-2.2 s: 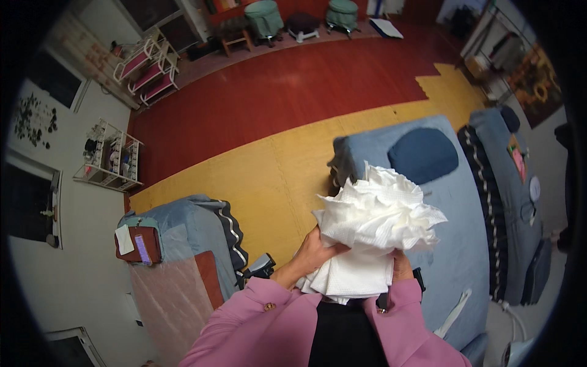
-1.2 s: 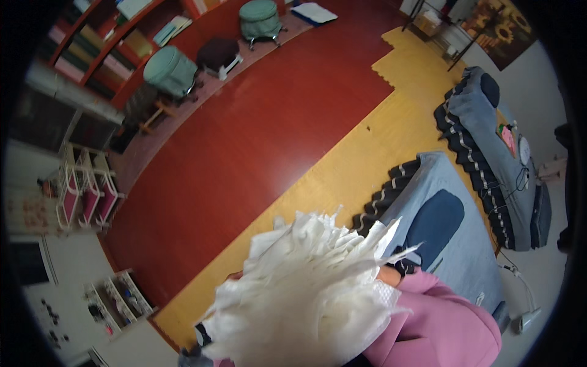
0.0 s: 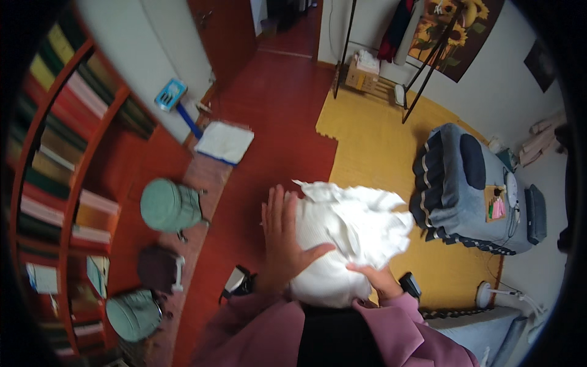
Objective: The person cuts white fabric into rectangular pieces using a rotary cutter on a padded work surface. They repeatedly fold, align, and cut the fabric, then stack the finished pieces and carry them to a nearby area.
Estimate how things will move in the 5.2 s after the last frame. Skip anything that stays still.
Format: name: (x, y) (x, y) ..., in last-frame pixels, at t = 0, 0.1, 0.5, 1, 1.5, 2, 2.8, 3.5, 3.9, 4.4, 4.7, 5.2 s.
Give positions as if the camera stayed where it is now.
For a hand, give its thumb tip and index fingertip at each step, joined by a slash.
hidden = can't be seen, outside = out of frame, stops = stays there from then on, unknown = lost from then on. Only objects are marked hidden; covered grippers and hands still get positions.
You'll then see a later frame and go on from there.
thick stack of white fabric pieces: (347, 239) (347, 214) (325, 121) (296, 36) (296, 9) outside outside (378, 9) (401, 25) (394, 34) (390, 35) (404, 23)
left hand: (330, 247)/(294, 195) (318, 214)/(276, 156) (286, 89)/(284, 78) (273, 21)/(265, 26) (285, 8)/(283, 10) outside outside (372, 3)/(374, 8) (398, 17)/(402, 23) (401, 35)/(404, 42) (399, 37)/(406, 42) outside/(408, 0)
right hand: (348, 266)/(356, 235) (357, 238)/(364, 214) (349, 118)/(353, 114) (314, 44)/(316, 47) (304, 7)/(302, 12) outside outside (379, 5)/(377, 8) (394, 20)/(395, 24) (390, 24)/(388, 27) (383, 24)/(382, 28) (395, 25)/(395, 27)

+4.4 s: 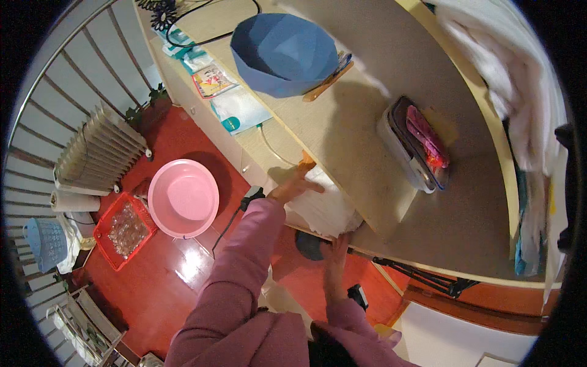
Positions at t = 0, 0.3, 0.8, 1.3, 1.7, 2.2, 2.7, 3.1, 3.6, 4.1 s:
thick stack of white fabric pieces: (328, 206) (335, 209) (318, 215) stops
light blue perforated laundry basket: (46, 243) (46, 243) (46, 243) (46, 243) (46, 243) (44, 243) (99, 267) (137, 283) (123, 279) (132, 284)
loose bundle of white cloths: (71, 248) (71, 248) (71, 248) (71, 248) (71, 248) (71, 248) (71, 248) (68, 241) (53, 242) (68, 244)
left hand: (321, 190)/(320, 171) (334, 185)/(324, 162) outside unknown
right hand: (323, 245)/(340, 231) (303, 275)/(310, 262) (247, 272)/(244, 268) (115, 295)/(118, 292) (59, 250)/(72, 252) (63, 245)/(68, 242) (125, 309)/(133, 298) (149, 332)/(157, 325) (137, 325)/(139, 320) (145, 329)/(147, 325)

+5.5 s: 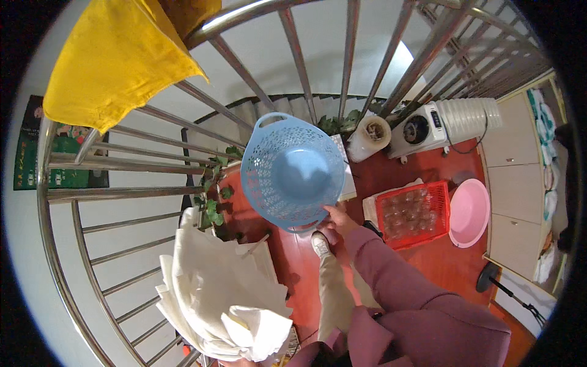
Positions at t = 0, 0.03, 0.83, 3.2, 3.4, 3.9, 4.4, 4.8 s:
light blue perforated laundry basket: (293, 172) (294, 172) (216, 225) hidden hidden hidden hidden hidden
left hand: (238, 333)/(216, 329) (241, 334)/(219, 329) (254, 295)/(248, 263) unknown

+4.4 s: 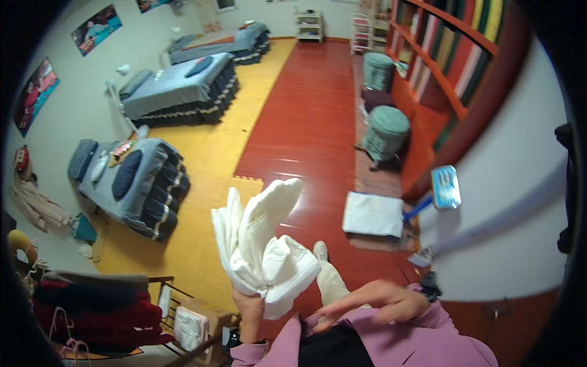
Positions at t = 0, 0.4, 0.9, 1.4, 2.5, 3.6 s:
loose bundle of white cloths: (261, 246) (230, 174) (228, 95) (262, 49) (239, 28) (221, 25)
left hand: (264, 286)/(243, 274) (232, 196)/(216, 194) (234, 98)/(222, 101) (259, 53)/(251, 54) (238, 29)/(233, 30) (224, 30)/(223, 25)
right hand: (378, 322)/(327, 321) (331, 89)/(306, 83) (291, 58)/(287, 63) (278, 53)/(276, 54) (260, 30)/(261, 32) (242, 26)/(244, 27)

